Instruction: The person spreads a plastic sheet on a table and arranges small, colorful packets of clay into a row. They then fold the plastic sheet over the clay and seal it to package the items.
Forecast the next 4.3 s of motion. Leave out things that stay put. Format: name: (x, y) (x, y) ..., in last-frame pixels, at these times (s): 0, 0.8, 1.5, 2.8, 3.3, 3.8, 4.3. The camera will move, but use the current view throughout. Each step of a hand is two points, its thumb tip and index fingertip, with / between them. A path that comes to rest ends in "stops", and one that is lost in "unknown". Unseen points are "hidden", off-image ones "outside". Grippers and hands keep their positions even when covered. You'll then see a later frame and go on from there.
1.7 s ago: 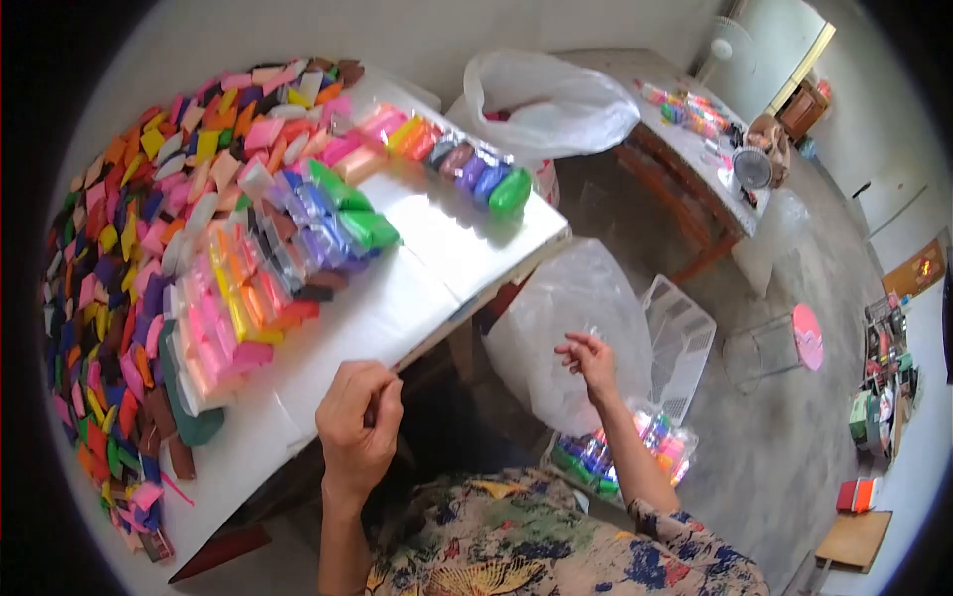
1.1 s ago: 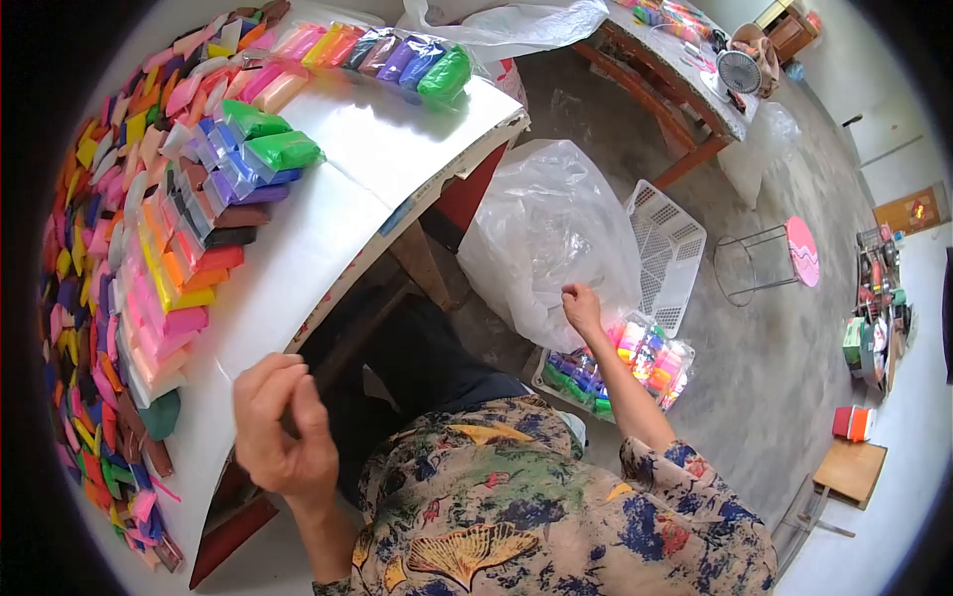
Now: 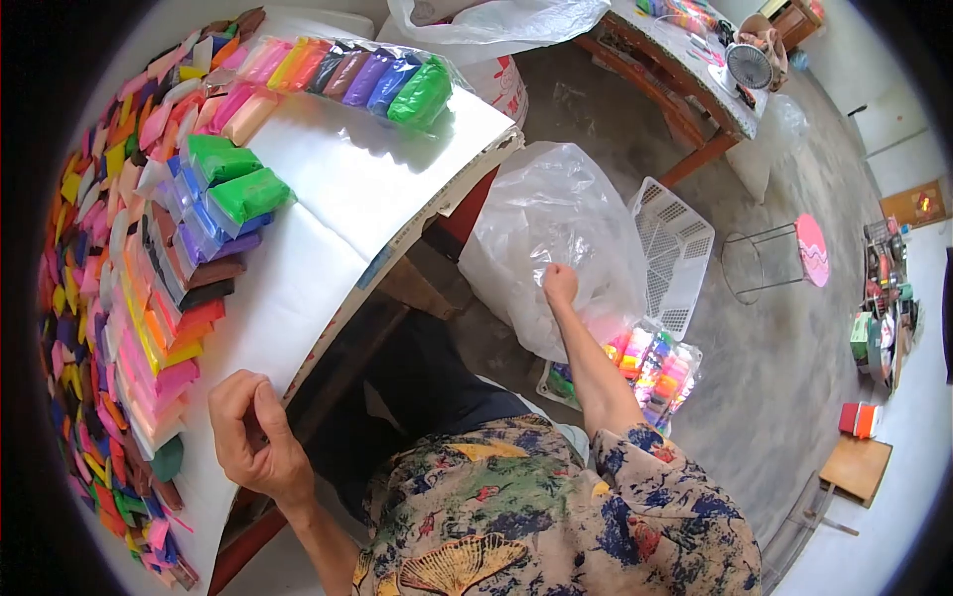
clear plastic packaging sheet: (557, 256) (631, 313) (453, 396) (253, 424) (247, 418) (249, 435) (247, 434)
left hand: (257, 385)/(259, 381) (490, 431)/(491, 379) (458, 527)/(460, 529) (348, 553)/(236, 498) (279, 477)/(223, 454) (271, 455)/(210, 435) (247, 449)/(193, 442)
right hand: (546, 265)/(547, 268) (705, 312)/(700, 305) (634, 400)/(640, 377) (425, 357)/(440, 284) (295, 459)/(255, 437) (260, 408)/(242, 360) (267, 396)/(249, 336)

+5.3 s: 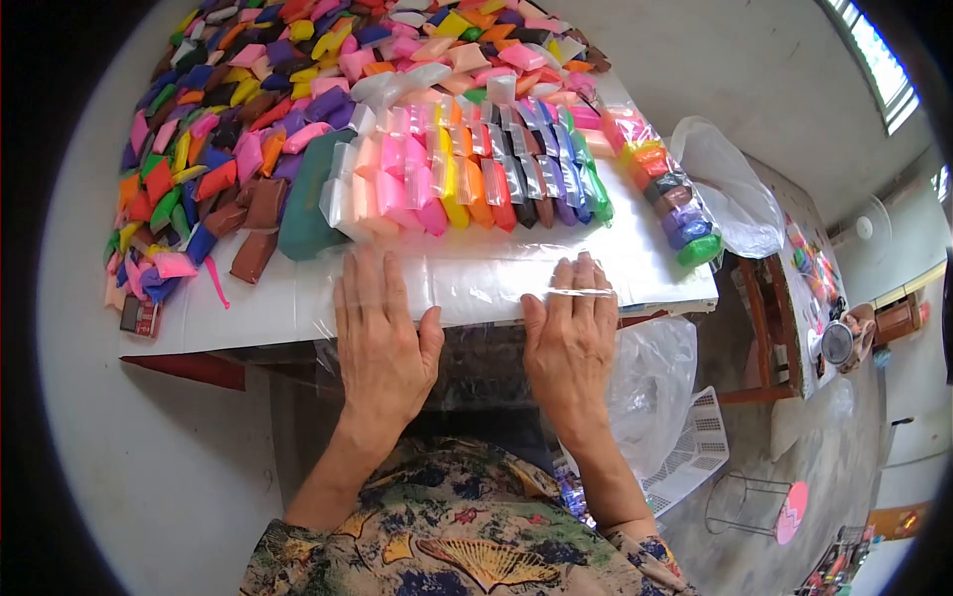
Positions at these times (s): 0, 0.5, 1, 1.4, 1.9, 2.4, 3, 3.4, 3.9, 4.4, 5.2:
green and blue clay packets: (591, 201) (591, 201) (591, 201) (591, 201) (591, 201) (591, 201) (607, 193) (627, 301) (580, 285) (592, 268) (598, 258)
left hand: (428, 311)/(393, 251) (405, 303)/(354, 254) (429, 328)/(414, 277) (514, 324)/(514, 267) (514, 327)/(534, 276) (516, 320)/(536, 276) (547, 316)/(552, 265) (539, 312)/(559, 248) (526, 310)/(561, 247) (533, 308)/(563, 258) (559, 294)/(570, 260)
right hand: (528, 301)/(572, 262) (522, 307)/(581, 261) (523, 304)/(574, 260) (538, 310)/(572, 266) (586, 343)/(609, 309) (564, 203)/(604, 186) (607, 196)/(630, 194) (625, 325)/(664, 292) (581, 319)/(610, 292) (584, 280)/(620, 276) (593, 282)/(631, 274)

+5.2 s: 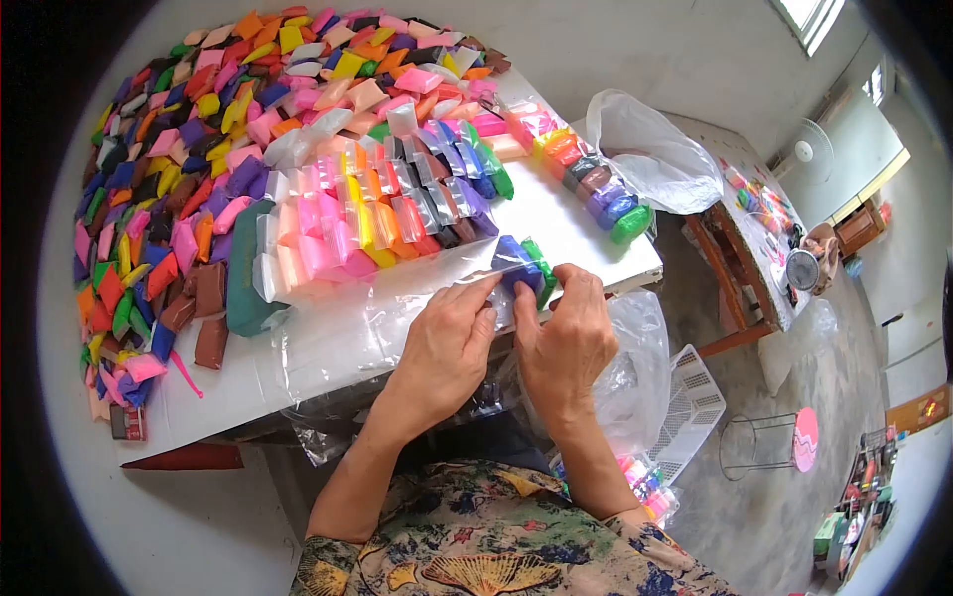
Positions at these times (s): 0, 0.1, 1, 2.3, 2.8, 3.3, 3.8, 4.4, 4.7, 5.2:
purple and brown clay packets: (472, 223) (472, 223) (472, 223) (458, 198) (522, 321) (509, 311) (483, 273) (483, 270) (481, 261) hidden
left hand: (492, 310)/(496, 274) (498, 310)/(502, 274) (496, 306)/(501, 264) (487, 325)/(489, 276) (469, 322)/(480, 256) (456, 340)/(467, 273) (442, 326)/(449, 291) (451, 327)/(457, 278) (457, 325)/(456, 273) (460, 336)/(466, 279)
right hand: (524, 288)/(558, 271) (519, 282)/(556, 265) (531, 297)/(555, 294) (464, 213)/(494, 207) (527, 339)/(553, 309) (512, 330)/(540, 304) (485, 304)/(513, 288) (491, 301)/(508, 299) (487, 290)/(502, 294) (407, 219)/(460, 209)

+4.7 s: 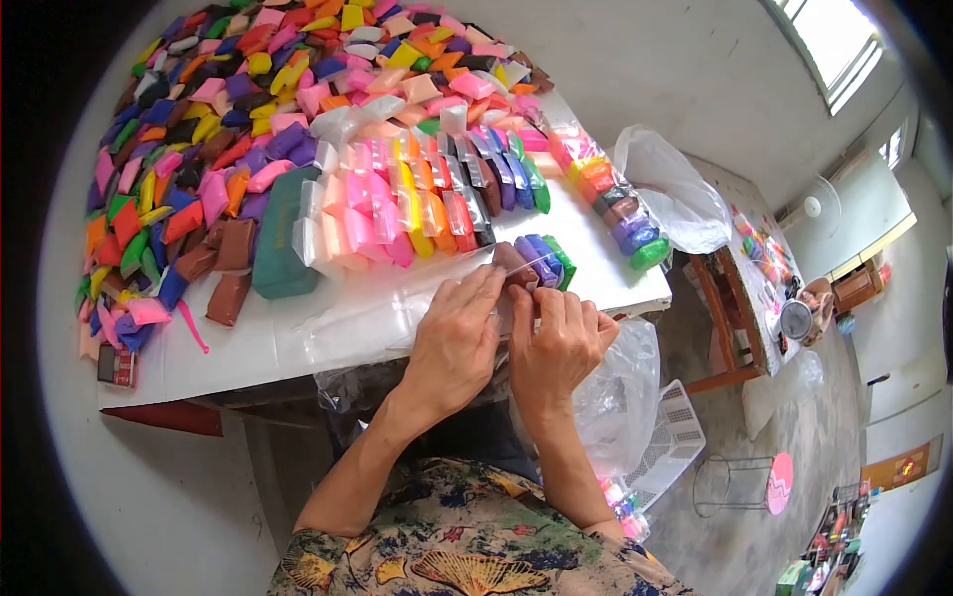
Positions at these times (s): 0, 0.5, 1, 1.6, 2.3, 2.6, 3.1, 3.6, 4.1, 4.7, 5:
red and black clay packets: (474, 231) (474, 231) (473, 217) (518, 316) (497, 281) (494, 271) (471, 269) stops
yellow and orange clay packets: (433, 237) (433, 237) (433, 237) (433, 237) (433, 237) (433, 237) (433, 237) (433, 237) (432, 226) (504, 231) (480, 316)
left hand: (491, 319)/(497, 271) (491, 330)/(505, 278) (483, 322)/(507, 276) (474, 319)/(487, 254) (460, 315)/(462, 283) (462, 321)/(464, 271) (464, 326)/(466, 266) (475, 341)/(476, 289) (468, 335)/(474, 293) (446, 317)/(455, 265) (431, 318)/(437, 267)
right hand: (523, 291)/(536, 297) (466, 212)/(512, 213) (469, 217)/(497, 221) (523, 331)/(550, 310) (498, 316)/(525, 304) (495, 304)/(517, 302) (497, 255)/(520, 249) (401, 212)/(455, 228) (421, 222)/(457, 222) (506, 233)/(531, 212) (476, 336)/(506, 305)

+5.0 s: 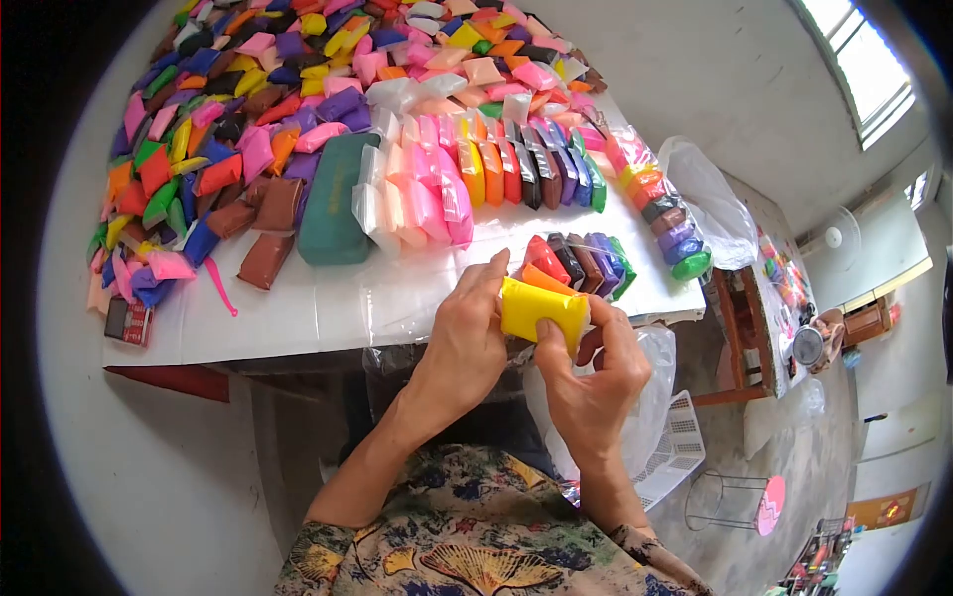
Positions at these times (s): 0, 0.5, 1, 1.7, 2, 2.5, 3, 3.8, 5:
yellow and orange clay packets: (543, 307) (524, 284) (518, 262) hidden hidden hidden (522, 260) stops
two pink clay packets: (444, 219) (444, 219) (444, 219) (444, 219) (444, 219) (445, 199) (555, 214) (488, 295) hidden
left hand: (495, 303)/(505, 252) (489, 314)/(488, 265) (494, 310)/(497, 251) (509, 322)/(504, 286) (506, 323)/(510, 285) (502, 328)/(510, 278) (484, 310)/(490, 246) (450, 317)/(450, 265) (497, 324)/(497, 276)
right hand: (543, 326)/(577, 299) (524, 310)/(556, 299) (512, 303)/(541, 279) (432, 199)/(485, 202) (411, 203)/(473, 216) (434, 211)/(467, 208) (544, 218)/(582, 193) (479, 315)/(521, 293) (350, 220)/(414, 218)

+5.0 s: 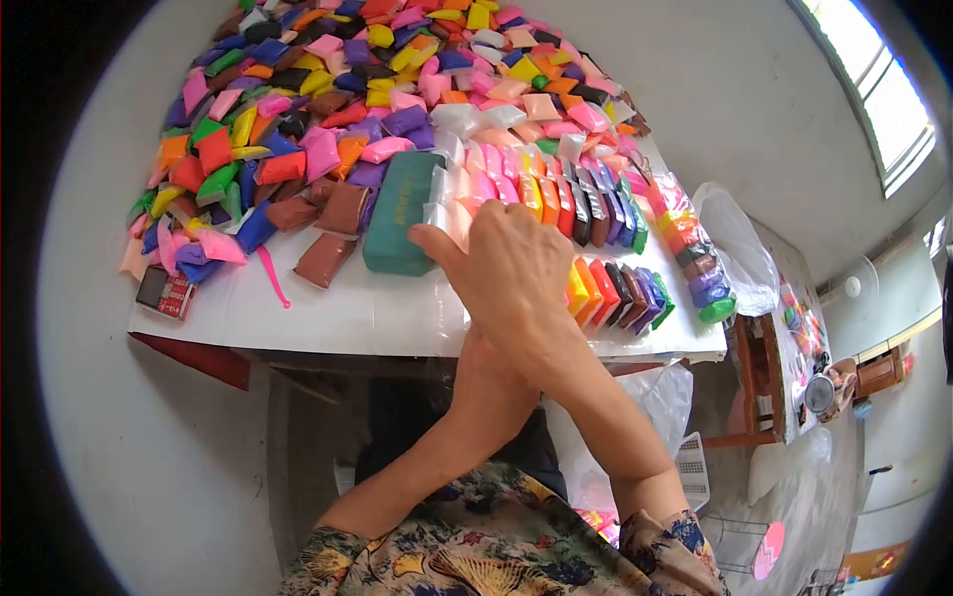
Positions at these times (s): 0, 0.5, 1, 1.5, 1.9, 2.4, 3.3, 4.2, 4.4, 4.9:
clear plastic packaging sheet: (536, 320) (533, 319) (534, 325) (544, 321) (547, 318) (551, 316) stops
white and peach clay packets: (448, 223) (450, 200) (545, 237) (541, 317) (525, 331) (527, 329) (501, 304) (495, 293) (488, 285) (488, 285)
left hand: (547, 347)/(553, 304) (524, 345)/(537, 302) (504, 345)/(516, 293) (490, 351)/(501, 291) (480, 343)/(489, 284) (485, 361)/(490, 296) (478, 366)/(481, 308) (480, 376)/(469, 311) (481, 376)/(480, 324) (463, 362)/(456, 318)
right hand: (426, 235)/(483, 241) (452, 229)/(476, 230) (556, 236)/(574, 233) (545, 328)/(566, 311) (526, 351)/(559, 329) (524, 351)/(559, 325) (496, 343)/(525, 323) (503, 329)/(522, 302) (494, 311)/(511, 310) (501, 341)/(525, 327)

